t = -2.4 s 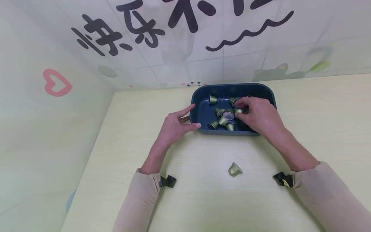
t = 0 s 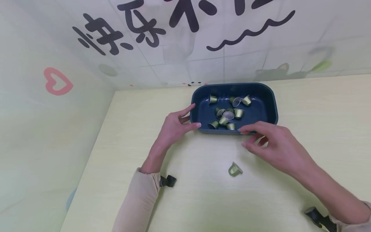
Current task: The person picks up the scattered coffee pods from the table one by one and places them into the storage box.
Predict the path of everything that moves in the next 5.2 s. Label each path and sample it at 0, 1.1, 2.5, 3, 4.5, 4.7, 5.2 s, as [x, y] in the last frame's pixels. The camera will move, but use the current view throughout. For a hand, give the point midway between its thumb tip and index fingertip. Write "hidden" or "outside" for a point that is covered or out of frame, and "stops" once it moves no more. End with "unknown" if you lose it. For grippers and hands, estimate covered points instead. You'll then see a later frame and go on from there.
green metallic coffee pod: [235, 169] [235, 169] [235, 171] [235, 171] [233, 164] [235, 159] [237, 153]
right hand: [236, 139] [231, 160] [227, 172] [227, 173] [225, 165] [225, 160] [227, 154]

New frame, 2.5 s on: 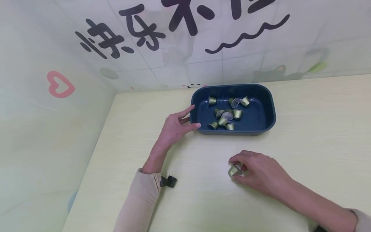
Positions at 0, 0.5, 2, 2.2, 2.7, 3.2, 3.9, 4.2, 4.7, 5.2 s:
green metallic coffee pod: [235, 170] [234, 171] [233, 164] [234, 159] [236, 152] [239, 143] [247, 129] [247, 126] [245, 120] [245, 118]
right hand: [227, 171] [226, 172] [224, 164] [224, 160] [226, 154] [229, 144] [238, 129] [239, 126] [237, 120] [236, 119]

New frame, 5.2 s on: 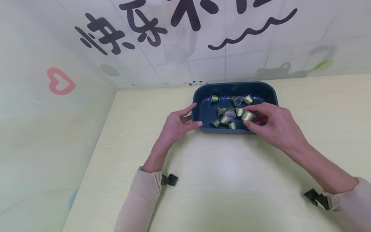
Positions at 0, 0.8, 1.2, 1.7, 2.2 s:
green metallic coffee pod: [248, 117] [242, 114] [240, 114] stops
right hand: [239, 118] [233, 115] stops

